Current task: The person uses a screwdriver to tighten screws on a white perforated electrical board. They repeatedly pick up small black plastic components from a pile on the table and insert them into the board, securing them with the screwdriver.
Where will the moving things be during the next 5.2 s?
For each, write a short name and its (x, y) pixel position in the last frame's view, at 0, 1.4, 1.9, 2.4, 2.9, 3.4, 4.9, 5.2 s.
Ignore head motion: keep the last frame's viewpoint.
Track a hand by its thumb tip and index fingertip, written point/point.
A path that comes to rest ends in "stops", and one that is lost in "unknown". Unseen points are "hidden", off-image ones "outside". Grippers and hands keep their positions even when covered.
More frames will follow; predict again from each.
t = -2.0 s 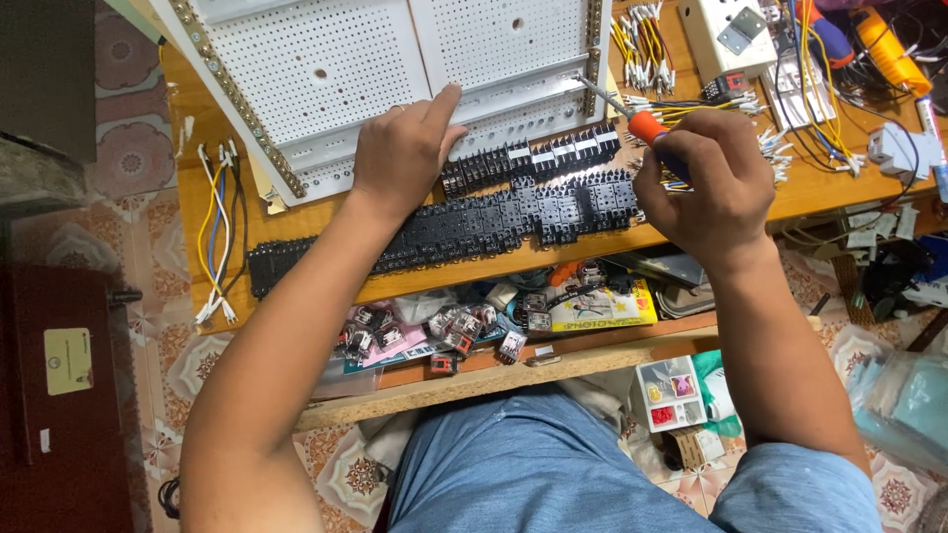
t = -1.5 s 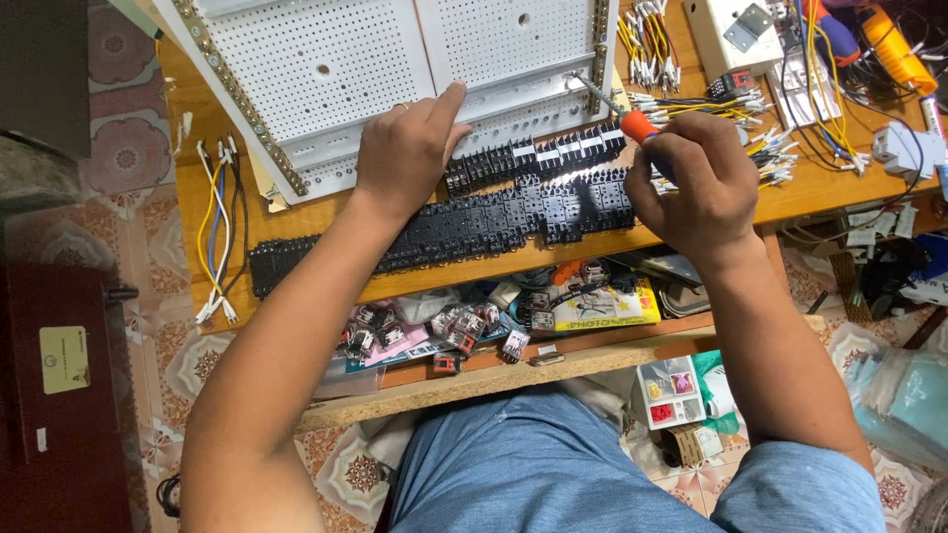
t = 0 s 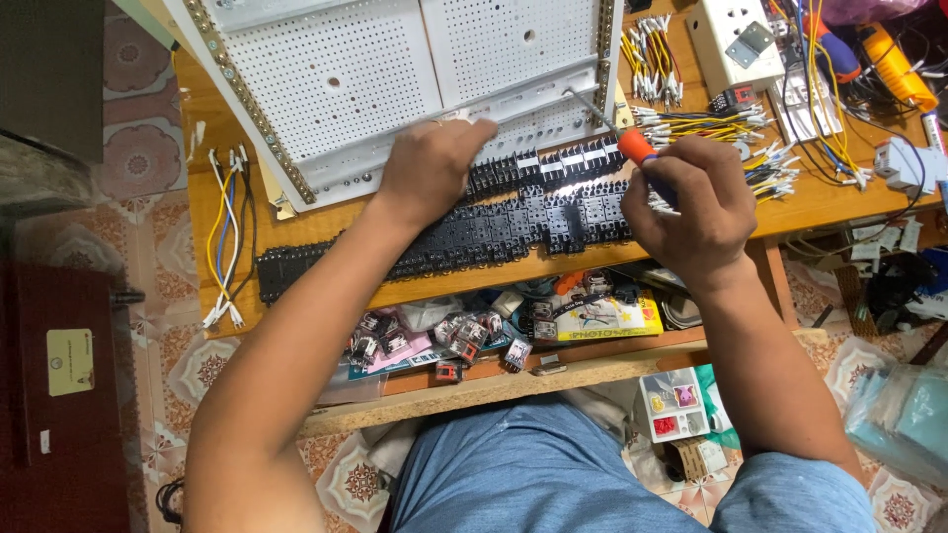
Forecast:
orange and blue screwdriver: (635, 147) (586, 157) (583, 161) (680, 152) (711, 143) (675, 130) (630, 126) (630, 122)
left hand: (473, 140)/(490, 130) (494, 146)/(500, 145) (498, 167)/(503, 112) (495, 137)/(493, 89) (490, 131)/(494, 92) stops
right hand: (637, 167)/(646, 166) (602, 156)/(614, 152) (594, 163)/(609, 163) (692, 158)/(724, 160) (724, 148)/(754, 153) (683, 140)/(704, 137) (632, 146)/(645, 109) (632, 148)/(646, 103)

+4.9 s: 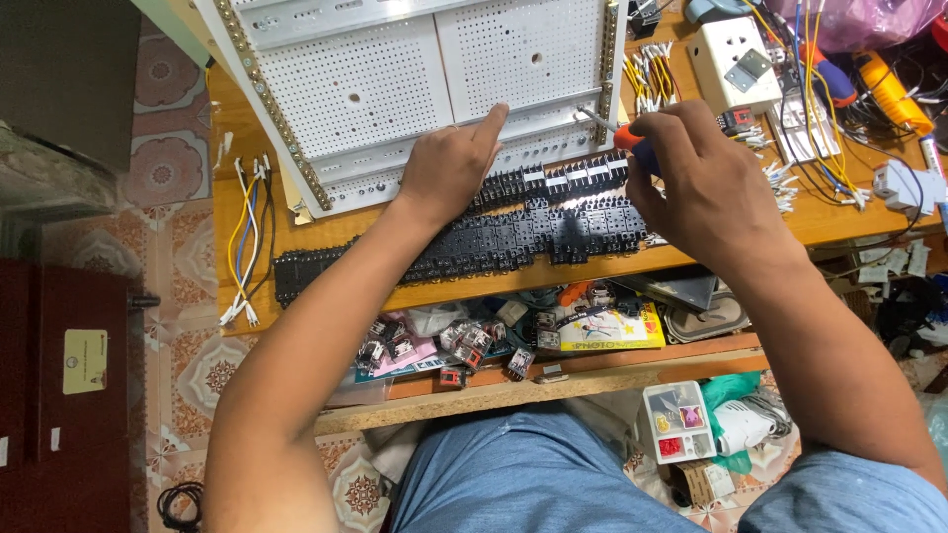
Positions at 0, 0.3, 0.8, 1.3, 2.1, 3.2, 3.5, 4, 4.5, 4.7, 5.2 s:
orange and blue screwdriver: (628, 138) (628, 134) (627, 133) (625, 135) (629, 133) (620, 137) (621, 136) (742, 132) (636, 163) stops
left hand: (496, 144)/(504, 107) (495, 141)/(503, 107) (487, 135)/(501, 106) (483, 135)/(503, 107) (483, 136)/(501, 107) (482, 133)/(500, 106) (481, 133)/(500, 105) (277, 87)/(249, 99) (301, 134)/(275, 181) (304, 135)/(295, 165) (308, 136)/(287, 173)
right hand: (630, 157)/(642, 122) (630, 159)/(643, 117) (622, 152)/(658, 131) (627, 159)/(648, 119) (627, 142)/(661, 115) (613, 152)/(646, 129) (620, 152)/(646, 138) (748, 42)/(730, 58) (623, 103)/(605, 105) (621, 107)/(606, 120) (628, 104)/(616, 84)

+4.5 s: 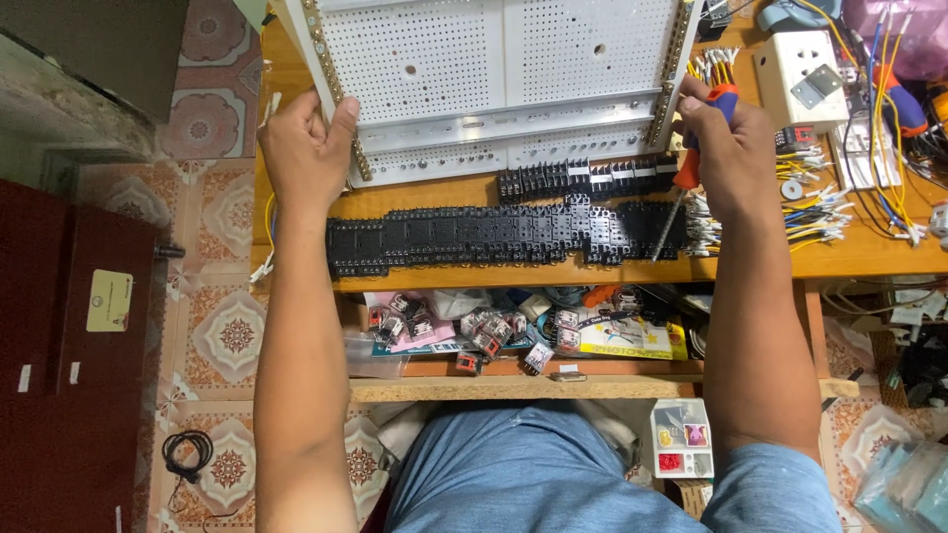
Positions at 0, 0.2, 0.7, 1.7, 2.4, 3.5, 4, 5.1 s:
orange and blue screwdriver: (690, 167) (687, 170) (689, 168) (619, 173) (608, 170) (594, 179) (575, 184) (720, 112)
white perforated board: (501, 77) (500, 76) (501, 76) (501, 80) (501, 80) (501, 80) (501, 80) (506, 96)
left hand: (353, 100)/(322, 145) (356, 102)/(343, 131) (359, 104)/(335, 138) (471, 174)/(498, 181) (456, 169)/(478, 149) (478, 174)/(483, 172) (462, 166)/(470, 168) (400, 153)/(366, 103)
right hand: (688, 104)/(665, 105) (684, 108)/(665, 120) (692, 106)/(680, 84) (680, 161)/(682, 140) (661, 159)/(667, 140) (641, 169)/(650, 151) (611, 188)/(631, 169) (743, 133)/(788, 116)

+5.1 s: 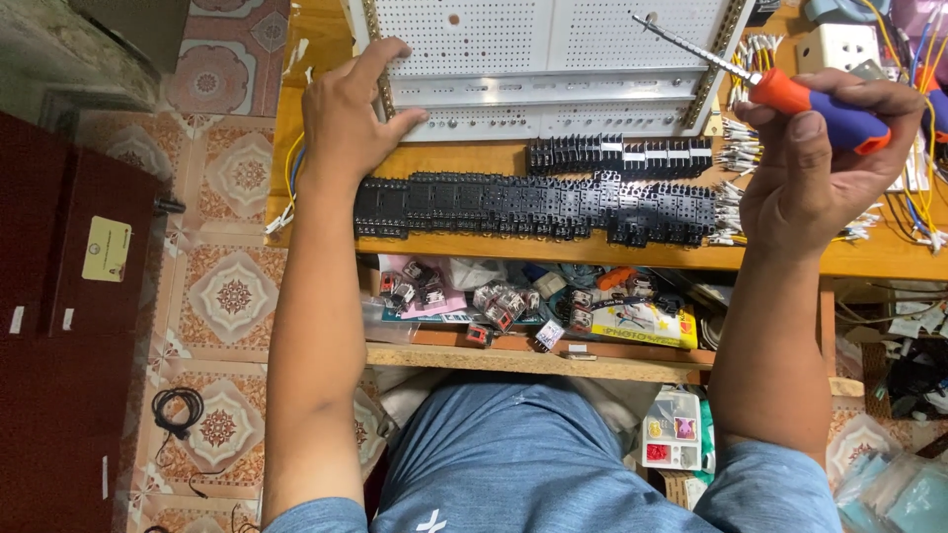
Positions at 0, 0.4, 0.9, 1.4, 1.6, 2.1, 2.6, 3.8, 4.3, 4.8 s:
orange and blue screwdriver: (781, 93) (765, 96) (669, 121) (574, 124) (569, 122) (534, 129) (525, 115) (511, 108) stops
left hand: (431, 116)/(403, 57) (428, 108)/(395, 70) (424, 110)/(395, 73) (425, 111)/(392, 75) (424, 111)/(391, 73) (425, 111)/(367, 49) (423, 109)/(381, 47) stops
right hand: (804, 117)/(853, 103) (790, 117)/(837, 100) (687, 138)/(726, 122) (584, 137)/(612, 123) (578, 139)/(607, 123) (566, 167)/(543, 145) (533, 143)/(544, 118) (512, 139)/(546, 114) (515, 139)/(545, 103) (494, 153)/(552, 133)

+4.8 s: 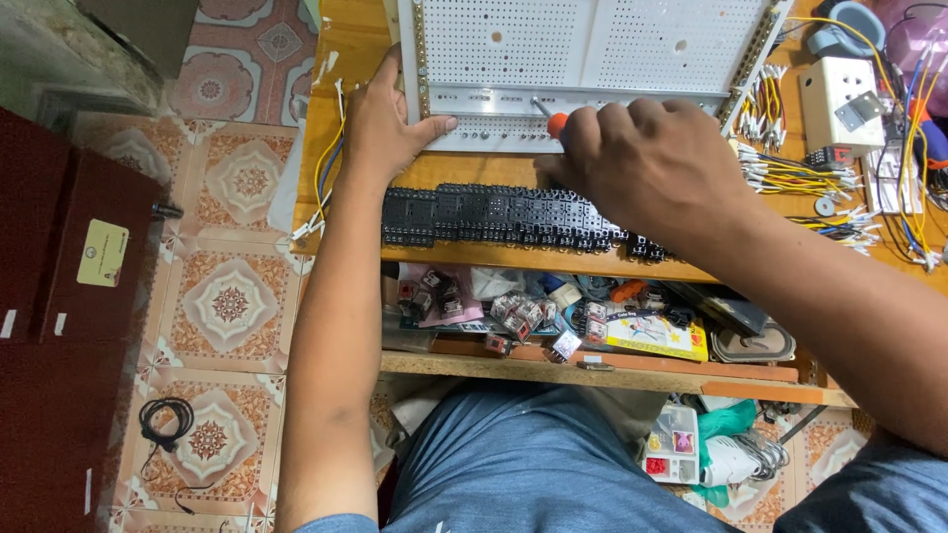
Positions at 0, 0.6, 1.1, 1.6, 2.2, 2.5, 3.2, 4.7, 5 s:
orange and blue screwdriver: (557, 124) (555, 126) (560, 126) (560, 121) (544, 109) (559, 117) (552, 119) (633, 148) (688, 140)
white perforated board: (585, 71) (586, 73) (584, 64) (585, 64) (583, 64) (585, 64) (584, 63) (591, 41) (596, 43)
left hand: (457, 121)/(420, 53) (459, 122)/(416, 52) (460, 105)/(425, 54) (461, 108)/(423, 57) (459, 107)/(421, 60) (457, 108)/(420, 57) (458, 107)/(418, 59) (435, 77)/(380, 26) (443, 106)/(469, 59)
right hand: (540, 162)/(597, 145) (557, 161)/(584, 138) (545, 164)/(593, 153) (544, 159)/(590, 132) (549, 163)/(573, 125) (543, 151)/(594, 134) (562, 155)/(556, 123) (663, 167)/(687, 140) (732, 160)/(729, 159)

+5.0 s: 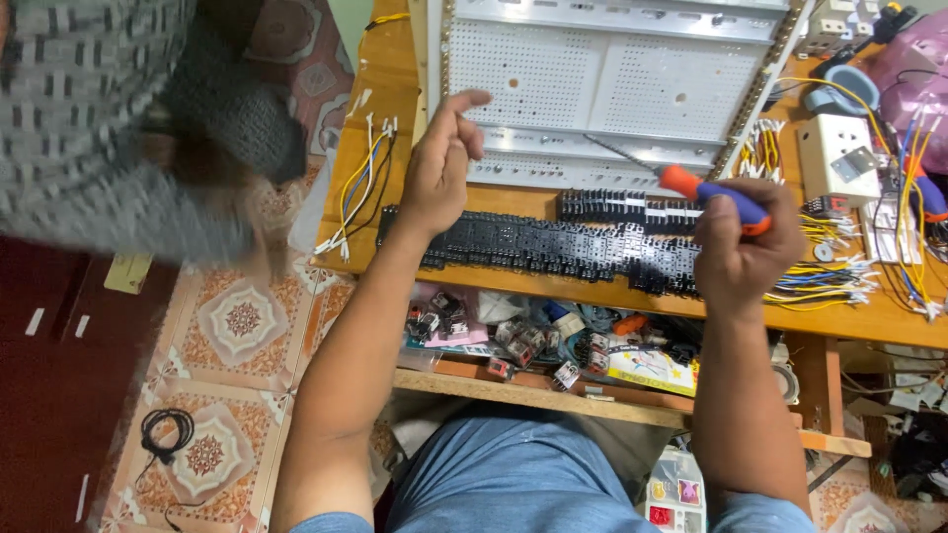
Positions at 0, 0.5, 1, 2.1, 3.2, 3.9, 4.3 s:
orange and blue screwdriver: (681, 181) (646, 203) (637, 208) (617, 221) (508, 158) (490, 157) (441, 149)
left hand: (459, 139)/(485, 101) (534, 181)/(535, 138) (528, 167)/(532, 137) (528, 171)/(528, 154) (456, 141)/(414, 83) stops
right hand: (722, 200)/(720, 200) (673, 226)/(680, 211) (666, 230)/(672, 214) (649, 239)/(653, 221) (519, 183)/(532, 154) (502, 180)/(509, 156) (461, 191)/(441, 171)

